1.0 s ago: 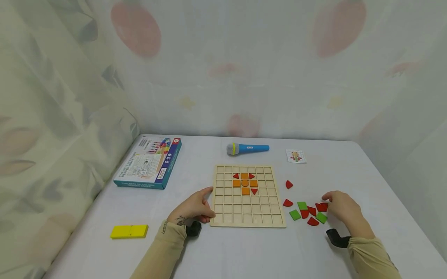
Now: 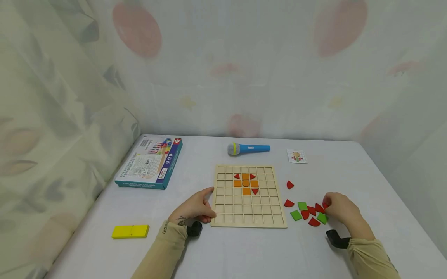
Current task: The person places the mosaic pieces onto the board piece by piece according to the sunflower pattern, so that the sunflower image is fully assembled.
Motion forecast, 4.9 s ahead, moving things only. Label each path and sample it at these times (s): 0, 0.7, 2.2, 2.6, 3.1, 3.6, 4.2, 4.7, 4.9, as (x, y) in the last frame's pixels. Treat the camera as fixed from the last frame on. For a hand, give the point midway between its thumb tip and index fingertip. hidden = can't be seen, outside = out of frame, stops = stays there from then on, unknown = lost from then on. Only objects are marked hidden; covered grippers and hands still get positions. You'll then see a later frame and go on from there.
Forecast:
red triangle tile: (325, 206) (275, 175) (238, 191) stops
green square tile: (302, 206) (302, 206) (302, 206) (302, 206) (302, 206) (302, 206) (302, 205) (300, 203) (285, 195)
right hand: (323, 210) (271, 177) (232, 192) (232, 186) (267, 178) (296, 203) (299, 209) (295, 205) (281, 197)

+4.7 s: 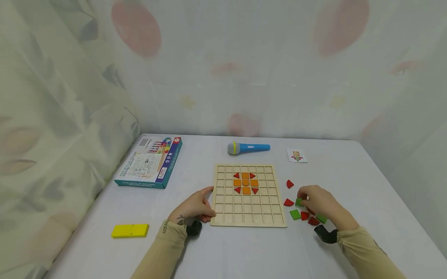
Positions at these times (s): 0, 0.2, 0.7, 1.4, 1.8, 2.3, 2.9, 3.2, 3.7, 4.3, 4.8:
green square tile: (300, 202) (285, 195) (250, 197) (247, 199) stops
green square tile: (296, 215) (296, 215) (296, 215) (296, 215) (296, 215) (296, 215) (295, 214) (295, 213) (277, 201) (248, 205) (247, 208)
right hand: (295, 204) (280, 197) (245, 197) (241, 199) (244, 194) (276, 198) (292, 216) (291, 218) (274, 205) (243, 208) (242, 210)

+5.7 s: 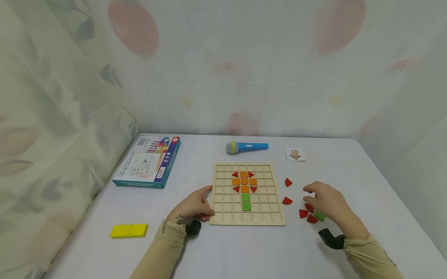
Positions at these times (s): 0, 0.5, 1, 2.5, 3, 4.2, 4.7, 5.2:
green square tile: (320, 215) (320, 216) (321, 216) (248, 218) stops

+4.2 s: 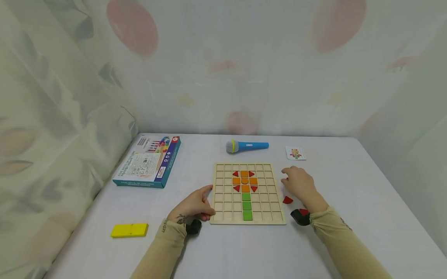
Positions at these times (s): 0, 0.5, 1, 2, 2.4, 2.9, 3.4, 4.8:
red quarter-circle tile: hidden (288, 180) (288, 181) (256, 195) stops
right hand: (278, 177) (281, 182) (282, 185) (251, 196) (250, 199) (249, 199) (259, 191) (284, 204)

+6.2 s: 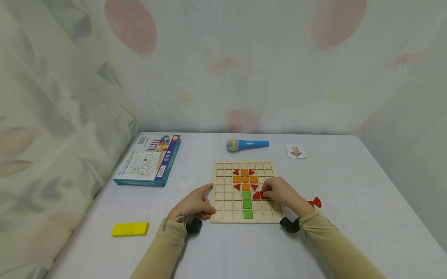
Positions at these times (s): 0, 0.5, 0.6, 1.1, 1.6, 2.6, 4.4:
red quarter-circle tile: (318, 202) (318, 202) (318, 202) (318, 202) (318, 202) (317, 199) (257, 203)
right hand: (259, 195) (258, 196) (258, 196) (263, 191) (305, 188) (311, 200) (251, 202)

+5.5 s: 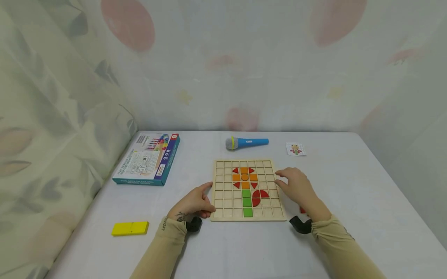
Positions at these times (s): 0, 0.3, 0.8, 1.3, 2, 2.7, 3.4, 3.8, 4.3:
red quarter-circle tile: hidden hidden (308, 201) (308, 200) (265, 182) (237, 189) (237, 193) stops
right hand: (271, 179) (294, 188) (306, 205) (305, 205) (261, 183) (230, 188) (229, 194) (229, 195) (243, 177)

